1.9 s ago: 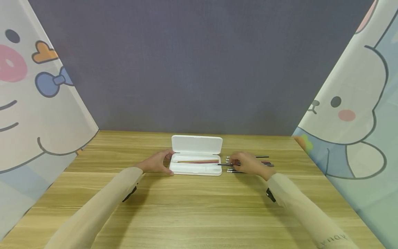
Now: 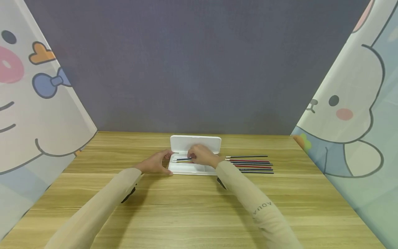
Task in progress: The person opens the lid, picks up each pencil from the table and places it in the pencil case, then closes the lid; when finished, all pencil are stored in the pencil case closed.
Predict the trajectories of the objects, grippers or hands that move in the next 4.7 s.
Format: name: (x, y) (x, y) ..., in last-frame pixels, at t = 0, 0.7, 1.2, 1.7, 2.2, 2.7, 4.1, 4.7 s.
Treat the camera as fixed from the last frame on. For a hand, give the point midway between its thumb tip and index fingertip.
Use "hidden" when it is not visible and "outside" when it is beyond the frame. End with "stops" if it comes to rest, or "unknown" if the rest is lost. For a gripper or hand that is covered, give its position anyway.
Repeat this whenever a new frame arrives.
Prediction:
dark blue pencil: (250, 172) (250, 172) (250, 172) (250, 172) (250, 172) (250, 172) (247, 169) (228, 164)
right hand: (190, 161) (192, 160) (203, 161) (221, 165) (235, 170) (245, 174) (245, 171) (226, 167)

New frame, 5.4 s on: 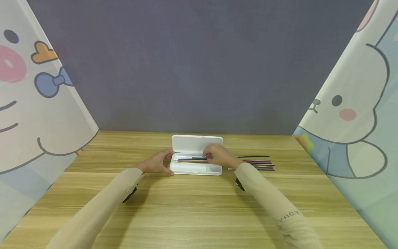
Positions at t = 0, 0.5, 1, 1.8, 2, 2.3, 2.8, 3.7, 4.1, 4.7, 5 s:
dark blue pencil: (209, 158) (199, 158) (196, 159) stops
right hand: (205, 161) (195, 160) (192, 161) (193, 161) (195, 160) (201, 160) (218, 162) (243, 172) (248, 172) stops

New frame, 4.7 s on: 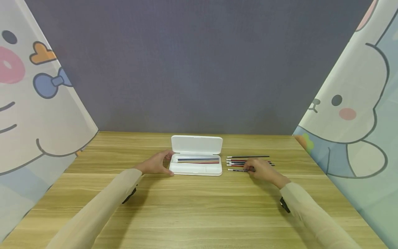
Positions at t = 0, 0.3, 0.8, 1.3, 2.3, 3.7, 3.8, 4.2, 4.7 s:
dark pencil with white lettering: (251, 171) (251, 171) (245, 165) (226, 163) (202, 159) (195, 161) stops
right hand: (249, 174) (248, 173) (239, 168) (222, 166) (198, 160) (192, 162) (193, 161) (201, 160) (217, 162)

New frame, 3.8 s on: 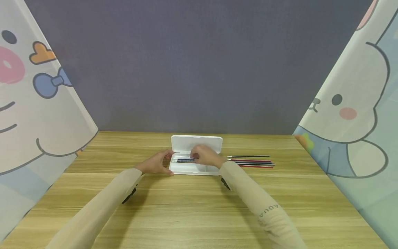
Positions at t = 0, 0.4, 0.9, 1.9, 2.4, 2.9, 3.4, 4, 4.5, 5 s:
red pencil: (250, 167) (250, 167) (250, 167) (250, 167) (250, 166) (250, 167) (249, 165) (234, 161) (214, 159) (200, 158)
right hand: (193, 161) (201, 160) (217, 161) (244, 169) (248, 169) (249, 170) (249, 169) (234, 165) (213, 162) (198, 160)

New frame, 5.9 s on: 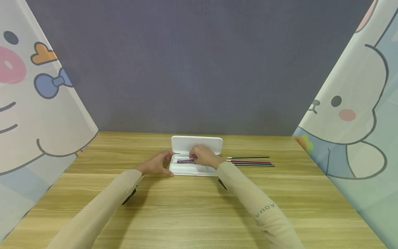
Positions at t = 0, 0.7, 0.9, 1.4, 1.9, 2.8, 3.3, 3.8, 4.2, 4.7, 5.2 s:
dark teal pencil: (251, 165) (251, 165) (251, 165) (251, 165) (251, 165) (252, 166) (252, 166) (249, 163) (237, 162) (220, 163) (204, 162)
right hand: (193, 161) (201, 160) (207, 160) (225, 163) (240, 166) (247, 169) (247, 170) (242, 167) (231, 165) (214, 165) (198, 163)

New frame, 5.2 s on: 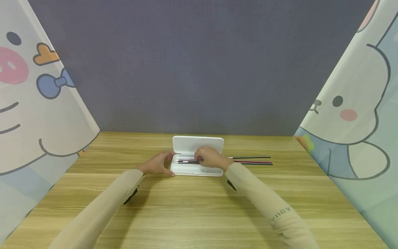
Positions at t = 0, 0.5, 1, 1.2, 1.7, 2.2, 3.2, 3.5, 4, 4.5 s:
dark teal pencil: (205, 162) (198, 162) stops
right hand: (199, 163) (190, 163) (187, 164) (186, 163) (189, 162) (205, 160) (238, 164) (244, 165) (248, 166) (249, 167)

